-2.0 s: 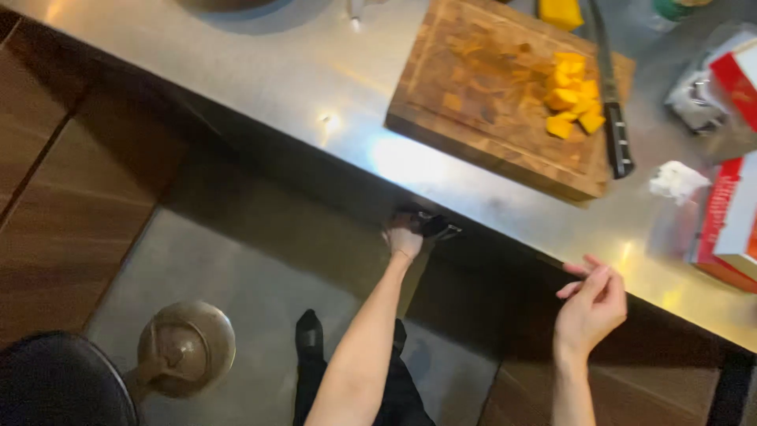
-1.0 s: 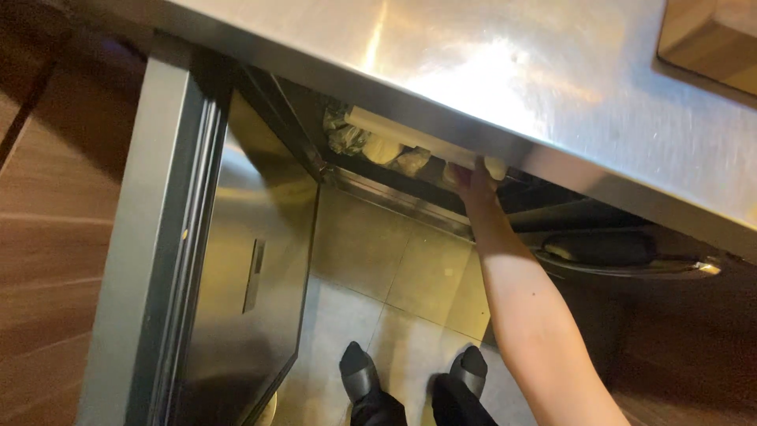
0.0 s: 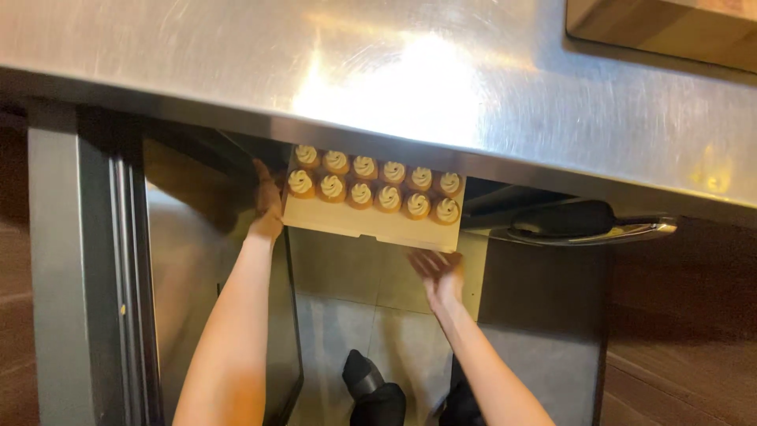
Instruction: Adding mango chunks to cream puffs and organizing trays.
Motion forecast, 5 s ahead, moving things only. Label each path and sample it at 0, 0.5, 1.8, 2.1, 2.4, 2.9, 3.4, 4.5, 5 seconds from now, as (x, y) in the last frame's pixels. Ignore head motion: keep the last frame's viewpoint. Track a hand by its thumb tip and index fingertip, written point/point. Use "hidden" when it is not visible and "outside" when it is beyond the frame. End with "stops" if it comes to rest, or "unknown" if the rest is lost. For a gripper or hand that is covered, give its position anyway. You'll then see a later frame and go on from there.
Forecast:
white tray of cream puffs: (374, 195) (381, 195) hidden outside outside (91, 316) outside outside outside
right hand: (456, 245)/(435, 240) (491, 209)/(468, 203) unknown

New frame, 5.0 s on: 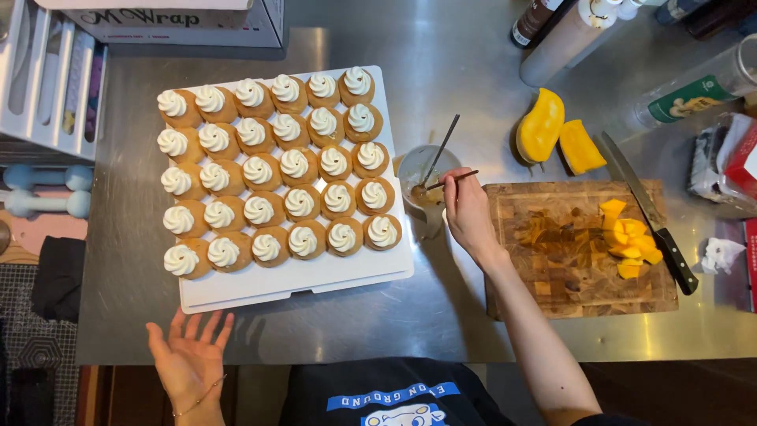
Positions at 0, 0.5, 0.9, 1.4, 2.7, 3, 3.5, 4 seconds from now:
long wooden-handled glaze brush: (450, 181) (435, 179) (450, 171) (509, 195) outside outside (673, 280) (376, 391)
mango chunk: hidden hidden hidden hidden (585, 178) (594, 203) (468, 308) (304, 318)
left hand: (145, 324)/(191, 298) (133, 331)/(192, 303) (140, 313)/(208, 296) (236, 310)/(237, 295) (584, 191)/(586, 169) (600, 191)/(593, 190) (474, 309)/(468, 285) (332, 334)/(317, 296)
right hand: (447, 180)/(445, 178) (431, 178)/(434, 177) (446, 169)/(446, 174) (522, 197)/(509, 193) outside outside (724, 263)/(675, 267) (360, 381)/(368, 344)

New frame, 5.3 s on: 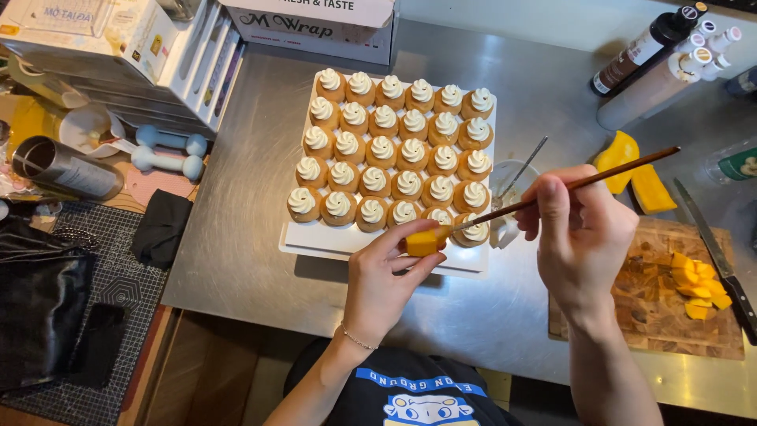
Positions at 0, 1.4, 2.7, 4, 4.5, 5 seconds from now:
long wooden-handled glaze brush: (558, 189) (659, 237) hidden (554, 186) stops
mango chunk: (423, 243) (440, 222) (330, 76) (331, 67) stops
left hand: (440, 259)/(433, 222) (443, 240)/(443, 204) (279, 164)/(253, 139) (338, 237)/(357, 227) (584, 281)/(585, 267) (648, 284)/(640, 269)
right hand: (547, 182)/(533, 195) (682, 240)/(643, 232) (338, 80)/(340, 73) (717, 279)/(727, 275) (676, 254)/(685, 245) (658, 256)/(662, 243)

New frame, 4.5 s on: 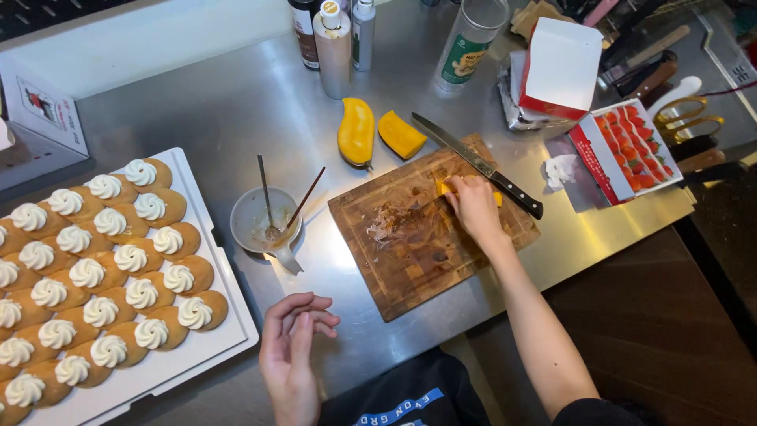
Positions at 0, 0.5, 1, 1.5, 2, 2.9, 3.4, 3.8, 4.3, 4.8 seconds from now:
long wooden-handled glaze brush: (303, 201) (303, 201) (303, 201) (303, 201) (288, 219) (56, 414) (2, 407) (117, 311) (331, 211) (310, 216)
mango chunk: hidden (444, 192) (430, 206) (308, 306) (189, 390) outside outside outside (66, 404) outside
left hand: (306, 315)/(309, 297) (359, 284)/(356, 269) (433, 228)/(413, 207) (313, 316)/(300, 300) (188, 409)/(173, 382) outside/(45, 417) outside outside/(30, 415) outside/(36, 383) outside/(45, 366)
right hand: (447, 193)/(449, 181) (437, 201)/(438, 186) (437, 208)/(430, 201) (324, 201)/(329, 191) (282, 214)/(289, 218) outside/(64, 413) outside (67, 307)/(99, 321) (324, 205)/(333, 212) outside

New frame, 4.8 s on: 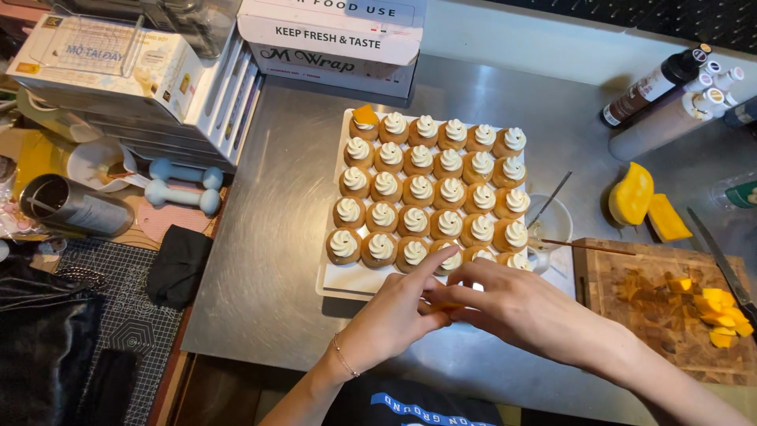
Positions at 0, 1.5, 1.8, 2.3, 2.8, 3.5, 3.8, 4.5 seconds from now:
mango chunk: (442, 306) (424, 155) (424, 148) stops
mango chunk: hidden hidden hidden hidden (750, 319) (716, 326) (716, 326) hidden
mango chunk: hidden hidden hidden hidden hidden hidden (720, 314) (701, 307)
left hand: (453, 319)/(458, 248) (339, 258)/(324, 227) (356, 263)/(355, 238) (648, 344)/(644, 320) (704, 346)/(695, 327) (634, 340)/(628, 330) (649, 338)/(642, 324) (683, 306)/(679, 307)
right hand: (460, 324)/(434, 290) (430, 154)/(426, 129) (692, 234)/(688, 213) (723, 308)/(744, 310) (708, 317)/(721, 311) outside (733, 310)/(737, 299) (727, 307)/(721, 299)

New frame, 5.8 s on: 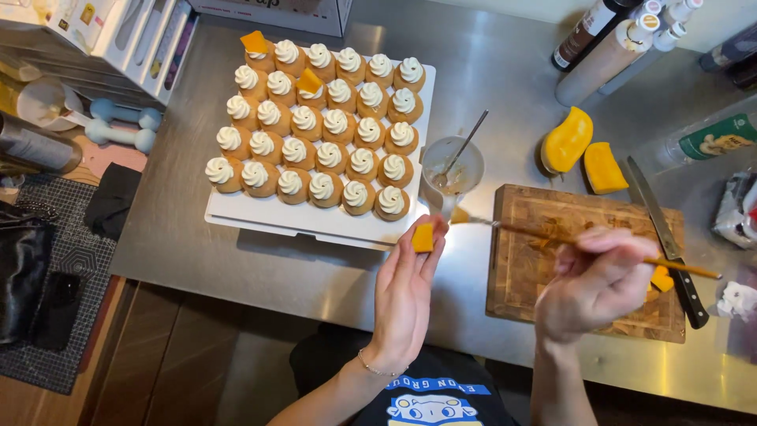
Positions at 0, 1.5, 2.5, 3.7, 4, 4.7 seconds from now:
long wooden-handled glaze brush: (585, 245) (535, 201) (492, 182) stops
mango chunk: (422, 238) (345, 204) (318, 160) (390, 58) stops
mango chunk: (662, 279) (662, 279) (662, 279) (662, 279) (638, 278) (586, 276)
left hand: (404, 240)/(434, 219) (322, 200)/(350, 183) (299, 178)/(306, 157) (271, 205)/(256, 189) (304, 221)/(304, 205) (604, 293)/(608, 278)
right hand: (625, 248)/(584, 244) (543, 213)/(521, 209) (309, 161)/(309, 142) (401, 39)/(398, 3) (612, 204)/(619, 188) (633, 291)/(664, 290)

